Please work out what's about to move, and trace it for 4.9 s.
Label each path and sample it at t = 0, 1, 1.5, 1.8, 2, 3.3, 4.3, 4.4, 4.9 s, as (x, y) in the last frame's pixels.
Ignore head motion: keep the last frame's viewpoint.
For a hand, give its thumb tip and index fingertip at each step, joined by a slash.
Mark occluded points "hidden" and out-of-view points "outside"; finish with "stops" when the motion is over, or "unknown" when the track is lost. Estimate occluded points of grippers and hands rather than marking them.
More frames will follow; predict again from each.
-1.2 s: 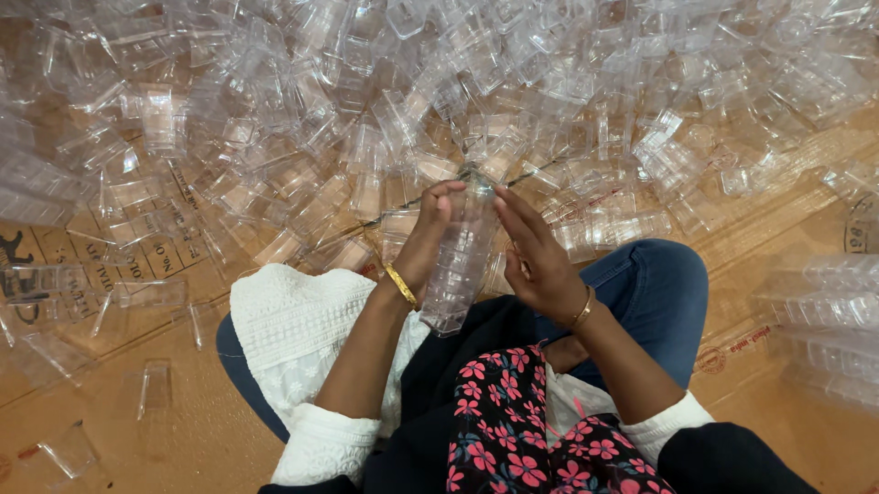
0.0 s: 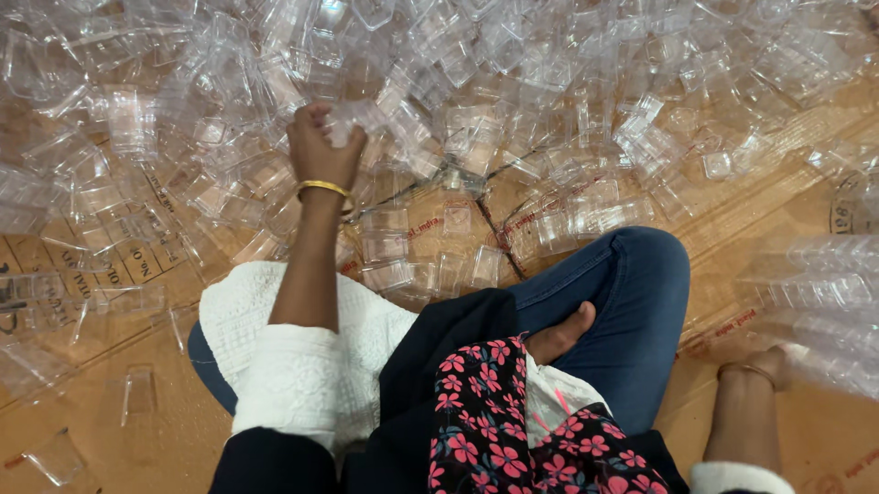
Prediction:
stack of clear plastic cups: (346, 123) (402, 247) (431, 249) (425, 246) (422, 248) (424, 247) (818, 359) (815, 376) (837, 348)
clear plastic cup: hidden (555, 192) (526, 176) (472, 196) hidden hidden hidden hidden hidden
left hand: (359, 129)/(325, 106) (390, 188)/(393, 179) (446, 203)/(455, 200) (448, 207)/(454, 191) (445, 209)/(439, 181) (406, 179)/(444, 185) (466, 174)/(474, 167) (410, 154)/(403, 133) (390, 171)/(365, 115)
right hand: (773, 329)/(797, 343) (555, 183)/(562, 173) (562, 187)/(559, 183) (492, 190)/(490, 183) (504, 129)/(507, 116) (521, 204)/(525, 187) (754, 333)/(770, 326) (761, 354)/(779, 360) (790, 295)/(781, 286)

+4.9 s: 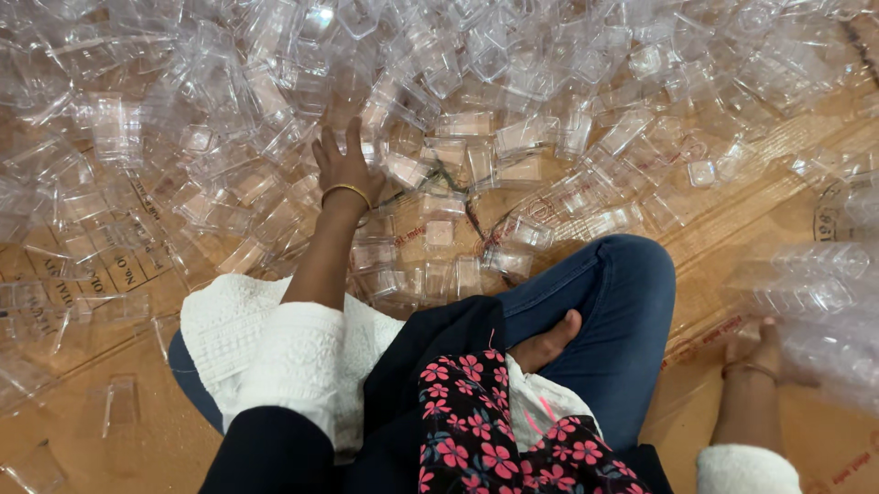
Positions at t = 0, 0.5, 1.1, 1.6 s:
clear plastic cup: hidden (372, 130) (423, 228) (393, 200)
clear plastic cup: hidden hidden (573, 169) (519, 245)
left hand: (380, 177)/(355, 122) (388, 156)/(363, 112) (421, 220)/(416, 207) (407, 206)/(384, 183)
right hand: (776, 301)/(767, 292) (711, 259)/(737, 256) (573, 183)/(588, 149) (503, 255)/(512, 225)

